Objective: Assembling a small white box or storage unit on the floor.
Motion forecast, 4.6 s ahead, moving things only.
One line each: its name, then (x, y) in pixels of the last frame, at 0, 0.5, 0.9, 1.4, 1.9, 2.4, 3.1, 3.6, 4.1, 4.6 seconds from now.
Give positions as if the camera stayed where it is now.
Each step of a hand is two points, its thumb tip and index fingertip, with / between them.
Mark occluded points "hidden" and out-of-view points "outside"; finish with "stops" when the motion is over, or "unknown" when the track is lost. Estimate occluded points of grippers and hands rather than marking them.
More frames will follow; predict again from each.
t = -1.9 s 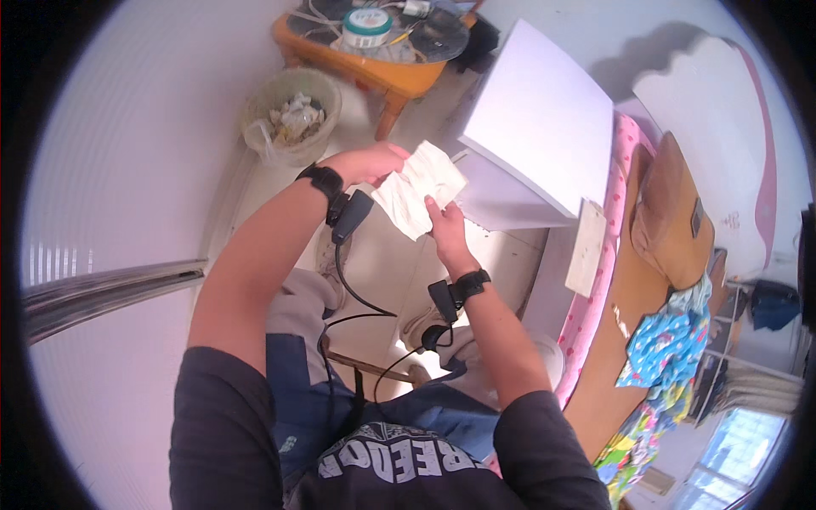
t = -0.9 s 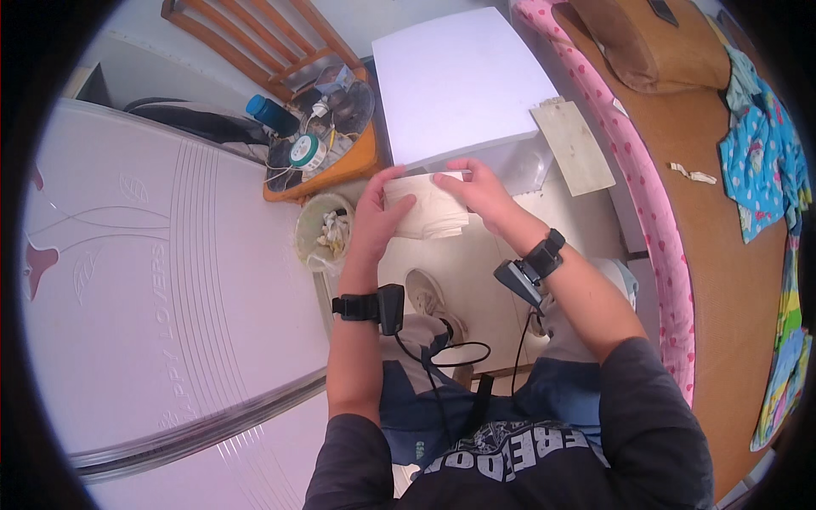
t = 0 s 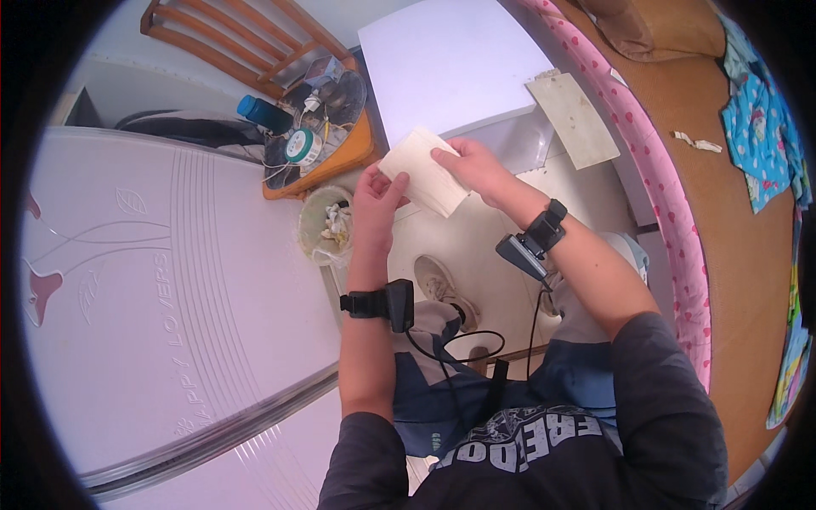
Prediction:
left hand: (403, 175)/(391, 165) (397, 171)/(395, 167) (402, 171)/(410, 164) (399, 170)/(406, 169) (403, 174)/(407, 175) (400, 176)/(401, 179) (410, 178)/(411, 174) (406, 177)/(403, 175) (401, 175)/(396, 169) (410, 181)/(416, 178)
right hand: (433, 154)/(431, 158) (443, 140)/(435, 153) (441, 140)/(433, 158) (436, 146)/(433, 163) (435, 151)/(435, 158) (436, 147)/(446, 156) (428, 161)/(429, 167) stops

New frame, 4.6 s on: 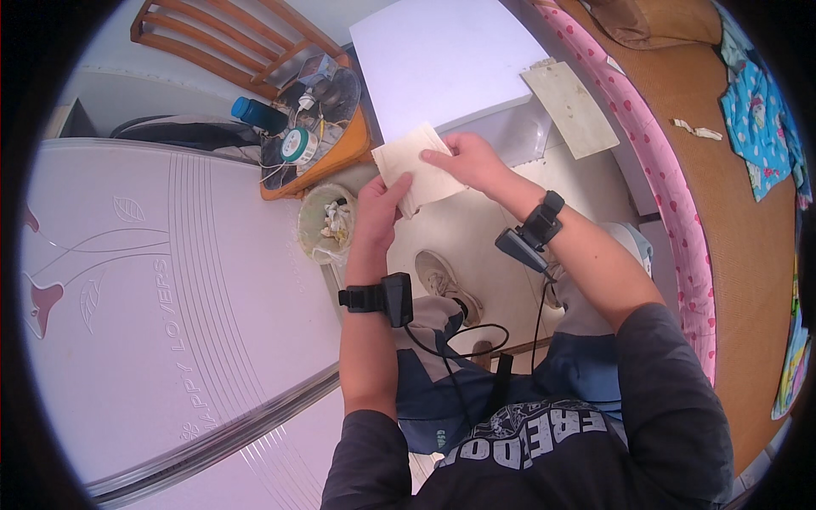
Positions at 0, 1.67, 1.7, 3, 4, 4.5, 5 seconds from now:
white paper tissue: (417, 168) (419, 177) (420, 176) (418, 191) (418, 180) (417, 181) (415, 175)
left hand: (407, 176)/(412, 172) (387, 175)/(402, 179) (391, 175)/(403, 177) (417, 188)/(410, 179) (417, 179)/(412, 169) stops
right hand: (428, 154)/(435, 159) (430, 153)/(433, 152) (429, 155)/(432, 152) (430, 177)/(428, 177) (427, 176)/(431, 175) (426, 173)/(424, 166) (428, 167)/(424, 165)

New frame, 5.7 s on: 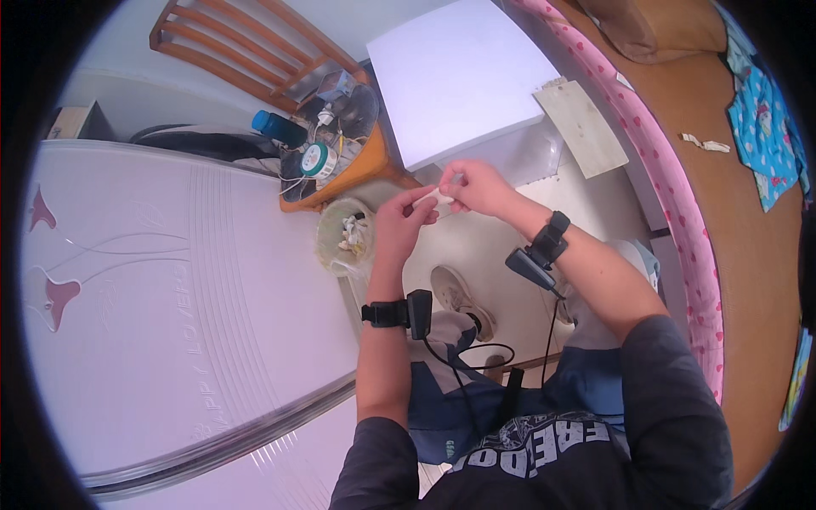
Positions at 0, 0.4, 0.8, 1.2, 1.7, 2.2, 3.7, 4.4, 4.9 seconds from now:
white paper tissue: (436, 198) (329, 126) (325, 98) (334, 102) (333, 104) (324, 102) (308, 104) (433, 222) (475, 220)
left hand: (433, 199)/(431, 190) (329, 127)/(327, 123) (321, 92)/(319, 91) (332, 99)/(329, 96) (330, 101)/(328, 99) (333, 101)/(326, 101) (320, 97)/(319, 98) (422, 215)/(422, 212) (448, 220)/(453, 221)
right hand: (445, 186)/(448, 189) (439, 237)/(444, 230) (451, 241)/(452, 238) (440, 241)/(439, 237) (437, 232)/(438, 229) (436, 230)/(438, 226) (437, 227)/(437, 224) (437, 221)/(444, 232) (469, 211)/(471, 216)

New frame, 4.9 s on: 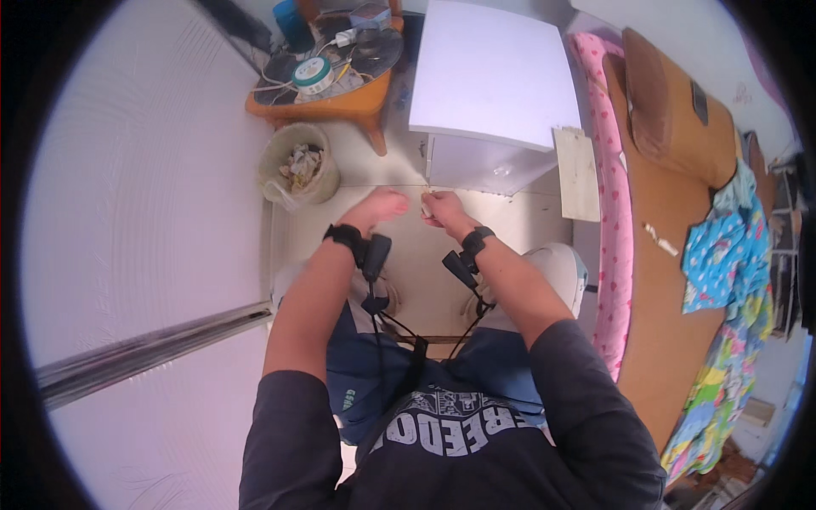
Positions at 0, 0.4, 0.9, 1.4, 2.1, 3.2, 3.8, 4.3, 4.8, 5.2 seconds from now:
white paper tissue: (425, 205) (436, 216) (438, 196) (440, 193) (449, 184) (447, 185) (454, 181) (456, 188) (459, 184) (440, 189)
left hand: (403, 194)/(405, 197) (353, 182)/(353, 186) (397, 229)/(398, 230) (399, 227)/(399, 228) (395, 225)/(397, 225) (393, 223)/(396, 224) (392, 220)/(396, 220) (393, 224)/(393, 225) (394, 209)/(398, 208) (387, 223)/(391, 222)
right hand: (424, 195)/(422, 200) (431, 207)/(433, 211) (436, 187)/(436, 190) (438, 185)/(435, 185) (448, 177)/(443, 177) (448, 174)/(440, 177) (450, 182)/(452, 180) (447, 189)/(454, 188) (455, 191)/(457, 185) (436, 195)/(440, 190)

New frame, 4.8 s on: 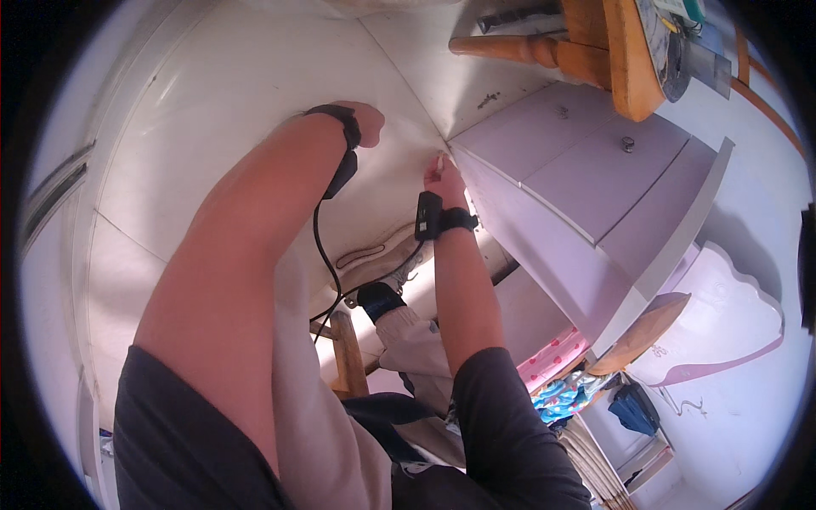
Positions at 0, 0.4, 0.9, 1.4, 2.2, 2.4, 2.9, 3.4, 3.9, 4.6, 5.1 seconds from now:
white paper tissue: (440, 163) (421, 150) (385, 179) (371, 169) (388, 167) (392, 167) (393, 175) (366, 208) (440, 192) (438, 185) (433, 182)
left hand: (362, 132)/(364, 130) (333, 138)/(336, 134) (344, 141)/(343, 138) (368, 161)/(373, 150) (391, 144)/(385, 142) (396, 142)/(391, 145) (406, 136)/(402, 132) outside (445, 154)/(409, 147) (338, 174)/(312, 174) (337, 171)/(312, 175)
right hand: (428, 164)/(435, 161) (409, 151)/(418, 151) (391, 178)/(392, 171) (379, 161)/(376, 158) (397, 160)/(395, 156) (399, 164)/(397, 158) (398, 168)/(396, 162) (372, 198)/(368, 197) (437, 188)/(438, 185) (440, 176)/(439, 172) (438, 172)/(435, 165)

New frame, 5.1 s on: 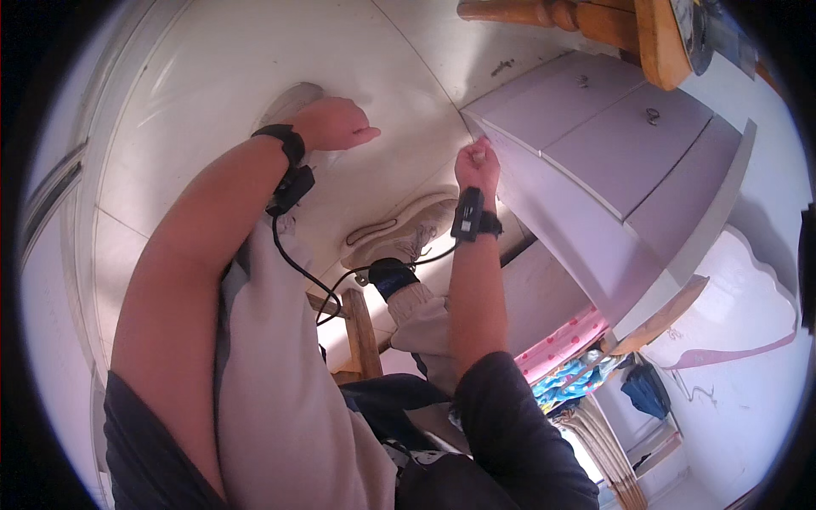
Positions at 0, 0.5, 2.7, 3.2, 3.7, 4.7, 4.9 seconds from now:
white paper tissue: (481, 152) (467, 128) (499, 171) (521, 192) (532, 196) (530, 186) (507, 166)
right hand: (487, 142)/(485, 135) (475, 125)/(475, 120) (495, 155)/(488, 159) (529, 181)/(527, 177) (541, 189)/(538, 183) (537, 176)/(535, 167) (509, 155)/(508, 151)

